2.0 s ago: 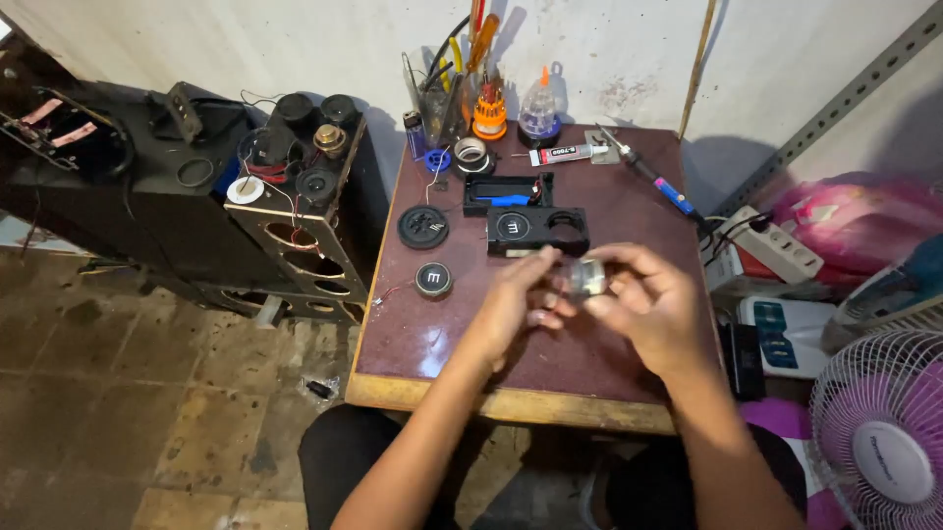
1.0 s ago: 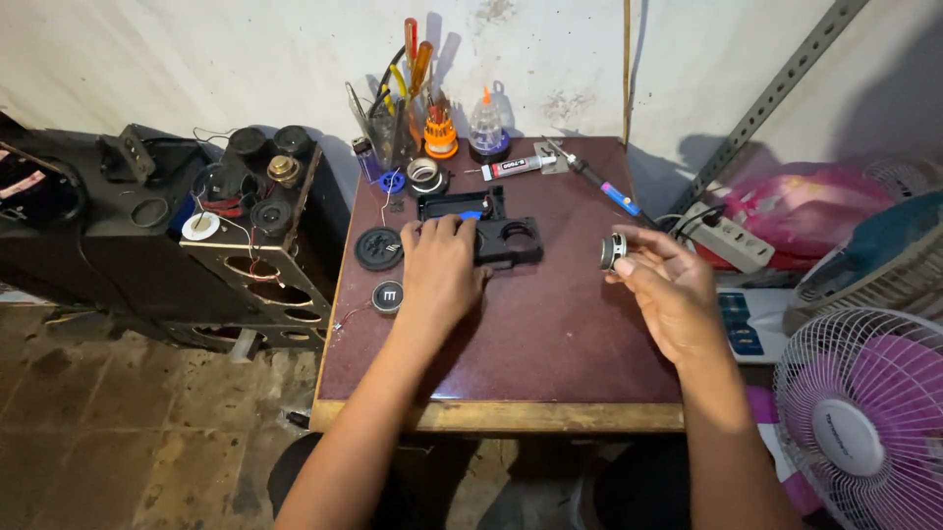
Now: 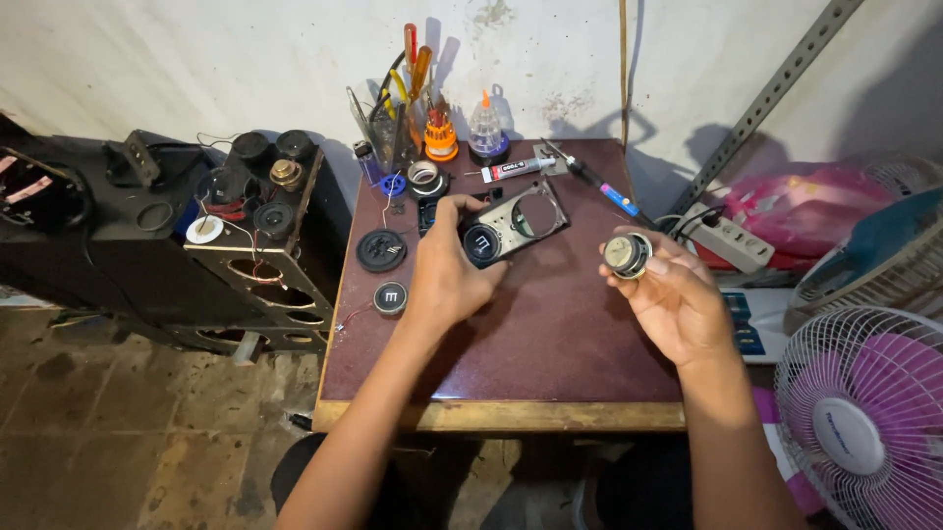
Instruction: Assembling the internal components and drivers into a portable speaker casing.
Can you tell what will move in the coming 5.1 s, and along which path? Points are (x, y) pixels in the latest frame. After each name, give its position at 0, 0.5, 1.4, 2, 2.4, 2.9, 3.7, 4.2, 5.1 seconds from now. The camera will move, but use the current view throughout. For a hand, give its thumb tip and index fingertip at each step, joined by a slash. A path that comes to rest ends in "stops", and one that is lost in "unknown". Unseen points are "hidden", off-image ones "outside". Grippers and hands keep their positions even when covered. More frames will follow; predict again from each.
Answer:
small round metal speaker driver: (628, 255) (621, 255) (545, 281) (541, 280) (545, 276) (556, 276) (569, 282) (559, 276) (557, 284)
black speaker casing with green circuit board: (513, 225) (512, 227) (515, 285) (514, 286) (519, 286) (527, 288) (539, 294) (538, 289) (526, 295)
left hand: (502, 265)/(474, 208) (504, 266)/(470, 208) (501, 328)/(496, 255) (505, 331)/(494, 258) (508, 323)/(496, 257) (516, 324)/(502, 260) (532, 333)/(515, 266) (531, 322)/(533, 275) (517, 310)/(520, 267)
right hand: (652, 269)/(622, 233) (644, 268)/(616, 234) (538, 301)/(549, 257) (540, 298)/(544, 256) (538, 291)/(554, 252) (545, 297)/(569, 250) (551, 289)/(577, 246) (542, 301)/(566, 238) (590, 275)/(575, 250)

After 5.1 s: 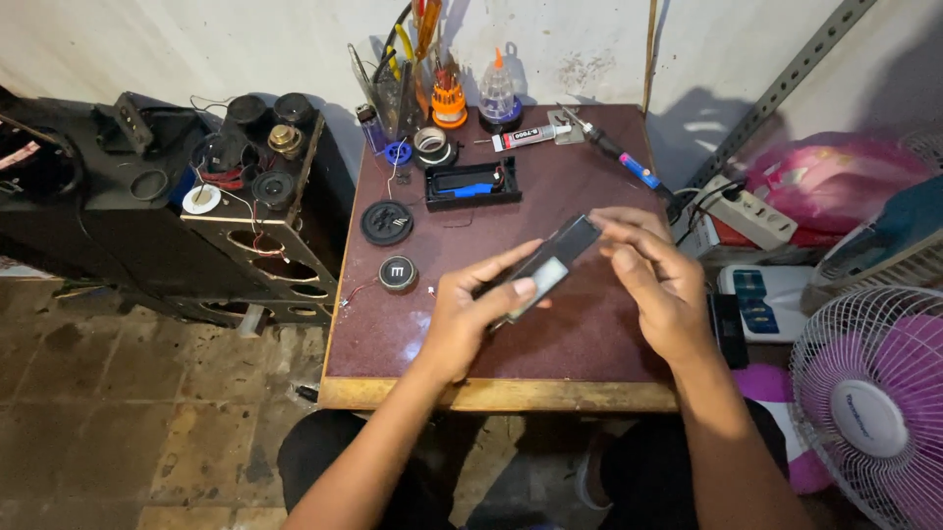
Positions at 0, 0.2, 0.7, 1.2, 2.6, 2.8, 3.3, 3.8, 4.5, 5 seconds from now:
small round metal speaker driver: (575, 259) (574, 261) (574, 287) hidden (567, 266) (568, 265) (564, 272) (576, 259) (573, 289) (566, 285)
black speaker casing with green circuit board: (541, 271) (535, 280) (538, 299) (541, 313) (535, 299) (545, 301) (548, 303) (547, 297) (545, 301) (539, 301)
left hand: (533, 287)/(536, 241) (514, 275)/(541, 263) (507, 274)/(549, 295) (495, 296)/(544, 292) (521, 314)/(539, 270) (530, 327)/(539, 268) (537, 321)/(542, 270) (547, 319)/(541, 272) (542, 301)/(538, 267) (533, 295)/(533, 270)
right hand: (613, 250)/(596, 223) (608, 254)/(603, 237) (578, 300)/(587, 255) (561, 324)/(578, 285) (576, 293)/(583, 254) (581, 292)/(587, 255) (575, 299)/(589, 260) (579, 286)/(589, 256) (602, 263)/(575, 257) (600, 266)/(574, 259)

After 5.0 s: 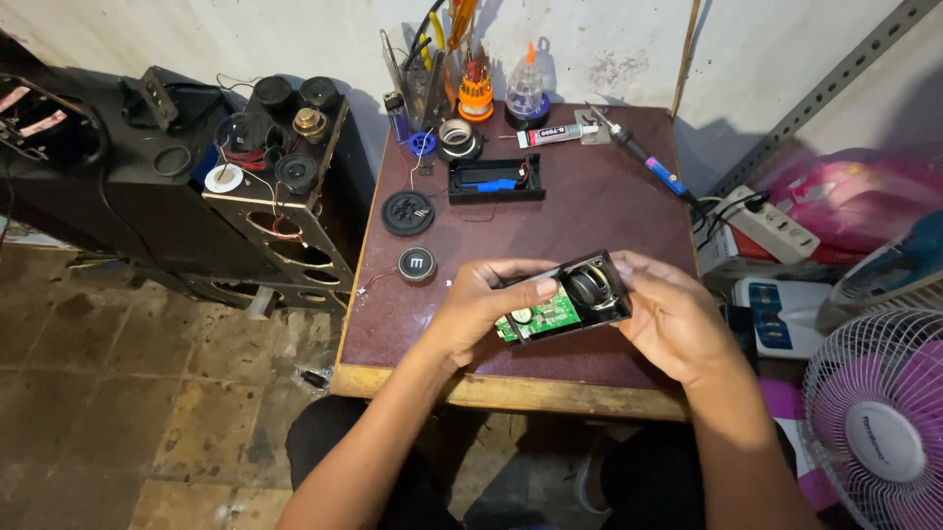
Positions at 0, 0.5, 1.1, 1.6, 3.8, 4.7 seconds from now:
small round metal speaker driver: (588, 286) (586, 280) (627, 245) (633, 244) (631, 258) (617, 297)
black speaker casing with green circuit board: (561, 300) (554, 299) (557, 290) (573, 309) (584, 309) (587, 305)
left hand: (560, 293)/(559, 268) (554, 278)/(562, 268) (564, 311)/(558, 265) (578, 343)/(588, 300) unknown
right hand: (625, 269)/(598, 261) (609, 317)/(583, 258) (620, 277)/(639, 221) (621, 271)/(643, 223) (637, 273)/(626, 229) (596, 314)/(611, 269)

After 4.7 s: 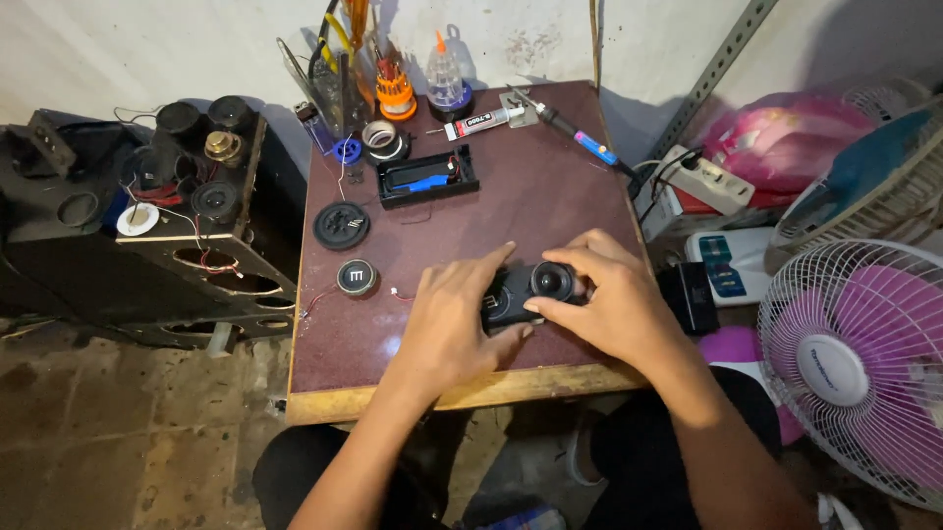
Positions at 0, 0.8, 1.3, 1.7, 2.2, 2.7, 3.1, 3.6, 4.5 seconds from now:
black speaker casing with green circuit board: (525, 294) (524, 295) (519, 291) (517, 292) (520, 294) (523, 295) (523, 294) (518, 293) (509, 308)
left hand: (519, 339)/(514, 245) (514, 339)/(509, 248) (509, 334)/(504, 245) (509, 333)/(503, 247) (513, 334)/(514, 261) (522, 328)/(528, 271) (520, 329)/(527, 282) (516, 328)/(526, 285) (497, 295)/(511, 283)
right hand: (535, 301)/(542, 255) (542, 312)/(544, 261) (541, 313)/(537, 258) (549, 307)/(539, 261) (558, 280)/(540, 259) (560, 268)/(541, 261) (559, 295)/(545, 258) (560, 316)/(545, 253) (563, 297)/(557, 275)

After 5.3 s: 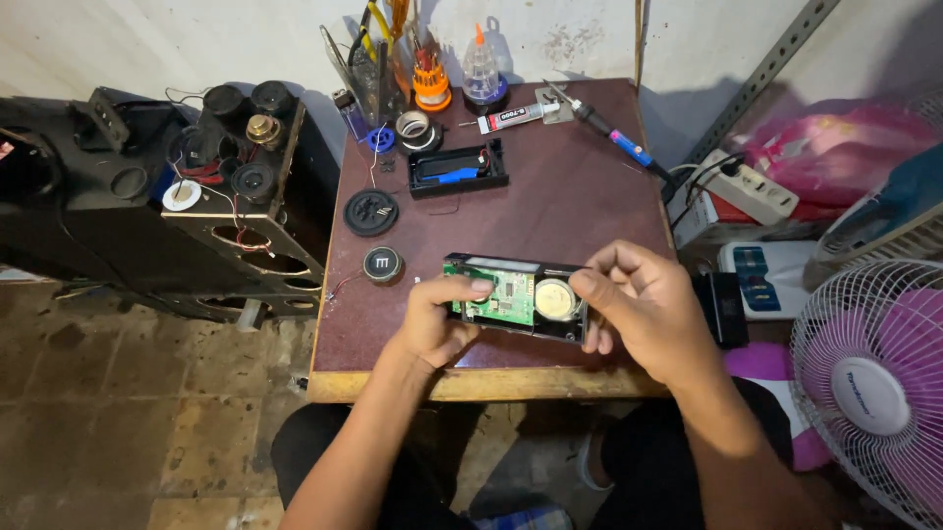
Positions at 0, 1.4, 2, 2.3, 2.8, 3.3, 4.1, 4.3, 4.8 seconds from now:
small round metal speaker driver: (554, 299) (550, 323) (565, 311) (568, 305) (566, 303) (562, 287) (555, 275) (554, 270) (558, 299)
black speaker casing with green circuit board: (516, 297) (524, 318) (524, 310) (525, 306) (524, 304) (519, 292) (512, 283) (511, 280) (526, 294)
left hand: (478, 294)/(475, 288) (475, 279)/(557, 269) (468, 298)/(495, 277) (482, 295)/(492, 265) (495, 299)/(494, 260) (489, 290)/(484, 267) (494, 293)/(505, 260) (488, 297)/(494, 257) (514, 339)/(525, 265)
right hand: (577, 279)/(578, 288) (568, 306)/(589, 319) (583, 279)/(584, 299) (592, 273)/(589, 288) (592, 270)/(587, 281) (583, 251)/(575, 272) (567, 283)/(575, 251) (570, 281)/(579, 244) (567, 304)/(585, 255)

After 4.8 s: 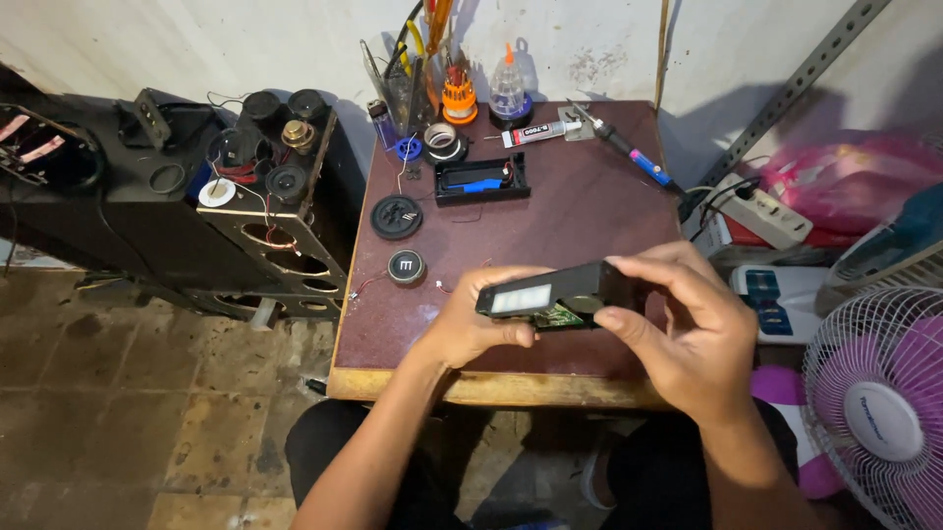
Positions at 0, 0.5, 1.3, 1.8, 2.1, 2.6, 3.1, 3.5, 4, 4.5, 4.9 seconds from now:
black speaker casing with green circuit board: (553, 297) (564, 303) (561, 322) (551, 331) (544, 342) (540, 349) (546, 333) (545, 326) (548, 315) (544, 321) (536, 342)
left hand: (539, 341)/(549, 271) (537, 344)/(564, 288) (503, 339)/(558, 311) (496, 342)/(543, 310) (491, 347)/(534, 318) (483, 353)/(531, 324) (490, 339)/(534, 312) (489, 333)/(533, 305) (491, 325)/(541, 296) (488, 324)/(533, 303) (481, 335)/(524, 317)
right hand: (594, 307)/(614, 261) (601, 320)/(619, 274) (595, 348)/(597, 291) (591, 367)/(591, 307) (581, 382)/(583, 317) (576, 392)/(574, 324) (588, 373)/(580, 301) (582, 366)/(581, 298) (590, 350)/(586, 290) (588, 357)/(584, 298) (578, 384)/(572, 323)

